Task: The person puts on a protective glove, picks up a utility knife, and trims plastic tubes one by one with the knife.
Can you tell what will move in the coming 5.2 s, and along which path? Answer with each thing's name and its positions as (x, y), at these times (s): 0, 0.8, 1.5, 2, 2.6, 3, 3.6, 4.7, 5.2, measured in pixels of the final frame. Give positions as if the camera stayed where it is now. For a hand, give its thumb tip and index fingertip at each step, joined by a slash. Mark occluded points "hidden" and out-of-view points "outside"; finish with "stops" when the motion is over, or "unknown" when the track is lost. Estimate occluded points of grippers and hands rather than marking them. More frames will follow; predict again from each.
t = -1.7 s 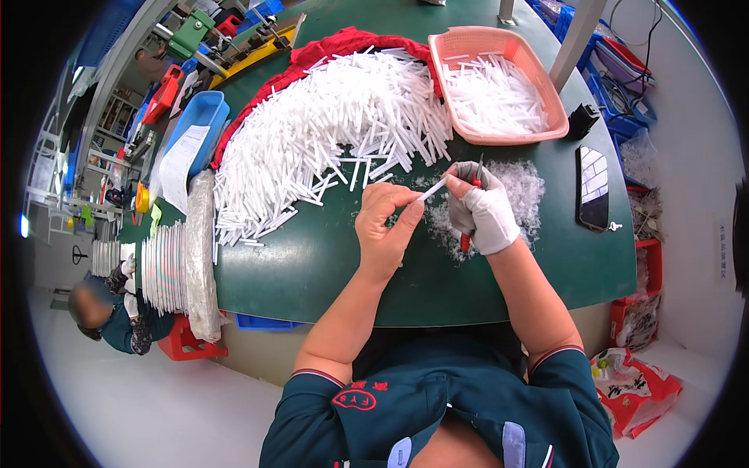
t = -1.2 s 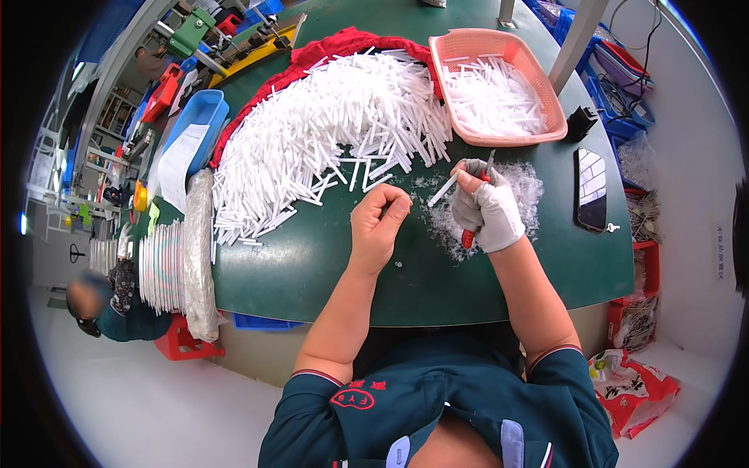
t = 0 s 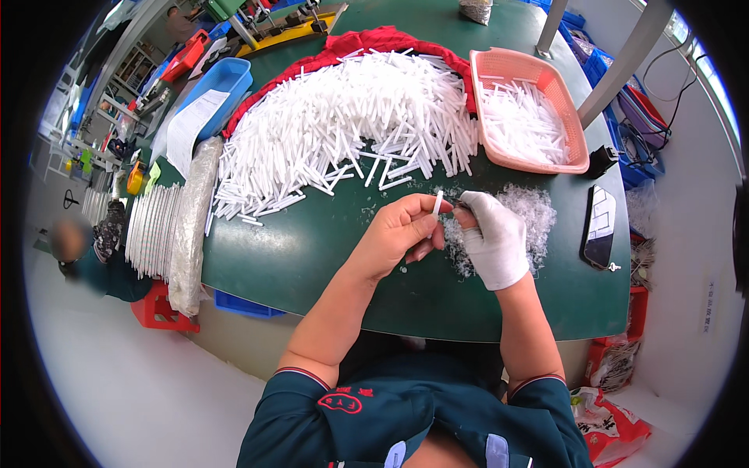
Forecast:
red utility knife: (460, 207) (457, 213) (459, 215) (492, 236) (483, 238) (480, 241) (477, 241) (463, 213) (466, 217)
right hand: (456, 210)/(462, 201) (445, 217)/(462, 212) (443, 216)/(466, 223) (480, 197)/(480, 224) (457, 212)/(455, 203) (456, 211)/(455, 209) (455, 210)/(455, 209) (448, 213)/(465, 206) (452, 210)/(467, 216)

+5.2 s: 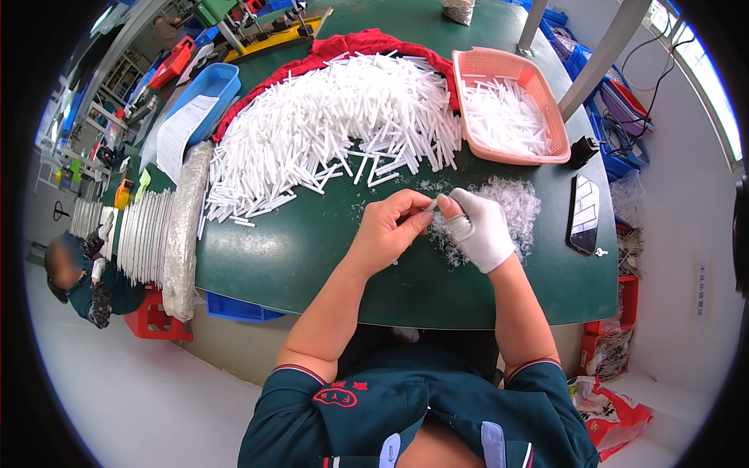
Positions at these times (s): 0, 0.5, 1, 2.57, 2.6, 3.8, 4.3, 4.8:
red utility knife: (454, 208) (491, 219) (468, 234) (478, 211) (477, 213) (464, 211) (495, 215) (453, 211)
white plastic tube: (432, 206) (430, 198) (408, 194) hidden hidden hidden hidden hidden
left hand: (430, 216)/(432, 208) (425, 209)/(425, 206) (404, 190)/(413, 196) (380, 185)/(377, 181) (380, 186)/(377, 183) (431, 218)/(431, 212) (431, 216)/(428, 212) (425, 213)/(427, 206)
right hand: (440, 201)/(455, 208) (505, 170)/(490, 204) (444, 199)/(448, 209) (462, 178)/(461, 181) (460, 180)/(460, 183) (438, 201)/(440, 201) (475, 176)/(481, 183) (430, 216)/(453, 209)

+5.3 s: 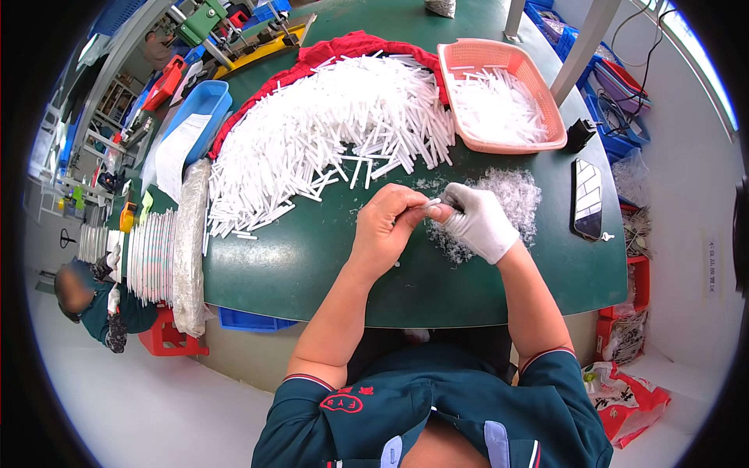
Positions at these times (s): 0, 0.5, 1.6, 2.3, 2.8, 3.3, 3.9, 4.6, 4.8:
red utility knife: (454, 208) (452, 210) (477, 216) (473, 215) (464, 227) (457, 236) (482, 215) (456, 233) (458, 232)
white plastic tube: (429, 204) (429, 205) (432, 200) (436, 192) (417, 197) (412, 202) (458, 151) hidden hidden
left hand: (421, 210)/(424, 202) (415, 211)/(423, 200) (419, 211)/(421, 200) (422, 209)/(421, 200) (400, 191)/(406, 189) (395, 188)/(406, 189) (364, 177)/(362, 172) (376, 203)/(369, 200) (379, 211)/(380, 203)
right hand: (426, 211)/(447, 208) (430, 209)/(449, 208) (447, 187)/(451, 185) (455, 176)/(459, 188) (434, 201)/(435, 212) (427, 216)/(424, 222) (467, 171)/(459, 175) (425, 200)/(428, 204) (425, 199)/(428, 205)

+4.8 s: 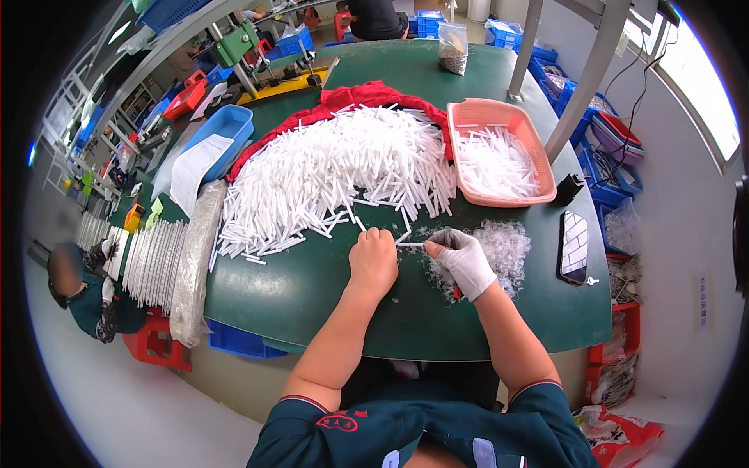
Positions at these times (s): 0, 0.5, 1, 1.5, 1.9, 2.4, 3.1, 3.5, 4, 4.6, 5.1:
red utility knife: (454, 275) (454, 273) (462, 259) (456, 248) (485, 249) (451, 252) (452, 244) stops
white plastic tube: (413, 245) (411, 245) (423, 240) stops
left hand: (382, 252)/(383, 245) (385, 249)/(386, 241) (423, 255)/(428, 244) (430, 260)/(434, 255) (429, 260)/(434, 254) (429, 259)/(433, 252) (420, 259)/(427, 250) (423, 262)/(431, 250) (422, 264)/(431, 252) (421, 253)/(424, 243) (421, 254)/(427, 245)
right hand: (427, 244)/(429, 249) (427, 239)/(428, 242) (442, 229)/(438, 226) (435, 239)/(437, 239) (471, 214)/(474, 219) (443, 246)/(440, 234) (434, 247)/(449, 232) (425, 253)/(445, 241) (427, 252)/(445, 242) (425, 246)/(440, 254) (430, 247)/(448, 241)

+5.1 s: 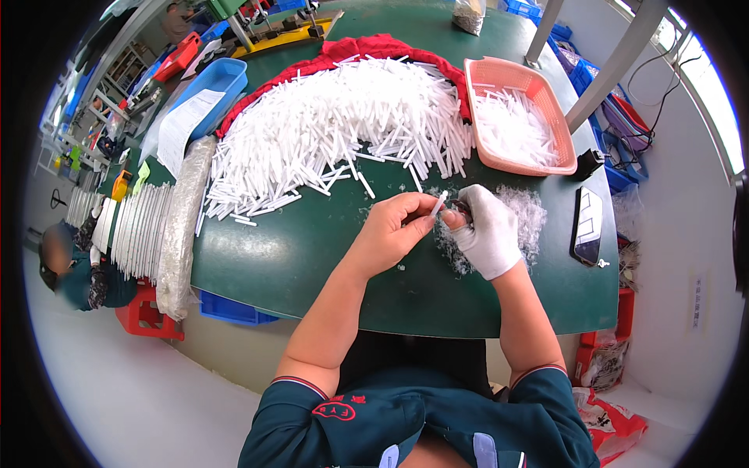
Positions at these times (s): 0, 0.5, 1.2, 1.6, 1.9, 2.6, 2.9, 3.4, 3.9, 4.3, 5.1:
right hand: (443, 211)/(463, 206) (445, 208)/(468, 211) (456, 201)/(463, 222) (440, 214)/(466, 212) (439, 215)/(467, 213) (445, 208)/(454, 225) (457, 201)/(465, 216) (444, 210)/(464, 209) (443, 209)/(466, 213) (443, 208)/(459, 220) (449, 209)/(450, 207)

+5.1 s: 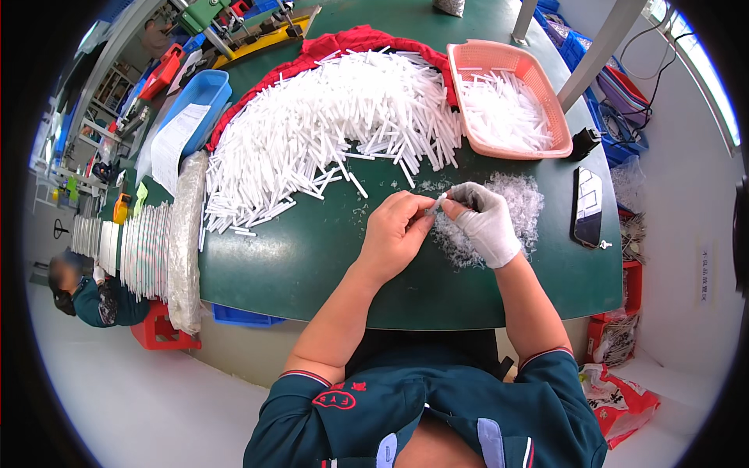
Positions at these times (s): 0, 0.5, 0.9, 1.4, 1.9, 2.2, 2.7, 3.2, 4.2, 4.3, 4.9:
red utility knife: (465, 206) (472, 206) (468, 206) (464, 209) (473, 204) (485, 200) (513, 191) (465, 205) (454, 204) stops
left hand: (429, 220)/(430, 208) (434, 219)/(436, 207) (434, 220)/(434, 207) (434, 223)/(433, 211) (431, 216)/(441, 209) (425, 209)/(437, 202) (413, 203)/(424, 196) (421, 209)/(426, 196) (424, 212)/(431, 201) (424, 212)/(431, 201) (417, 208)/(425, 193)
right hand: (442, 204)/(443, 201) (451, 200)/(450, 197) (444, 203)/(445, 200) (445, 204)/(446, 200) (456, 195)/(459, 188) (467, 189)/(469, 182) (491, 174)/(493, 172) (444, 209)/(449, 198) (440, 204)/(457, 201) stops

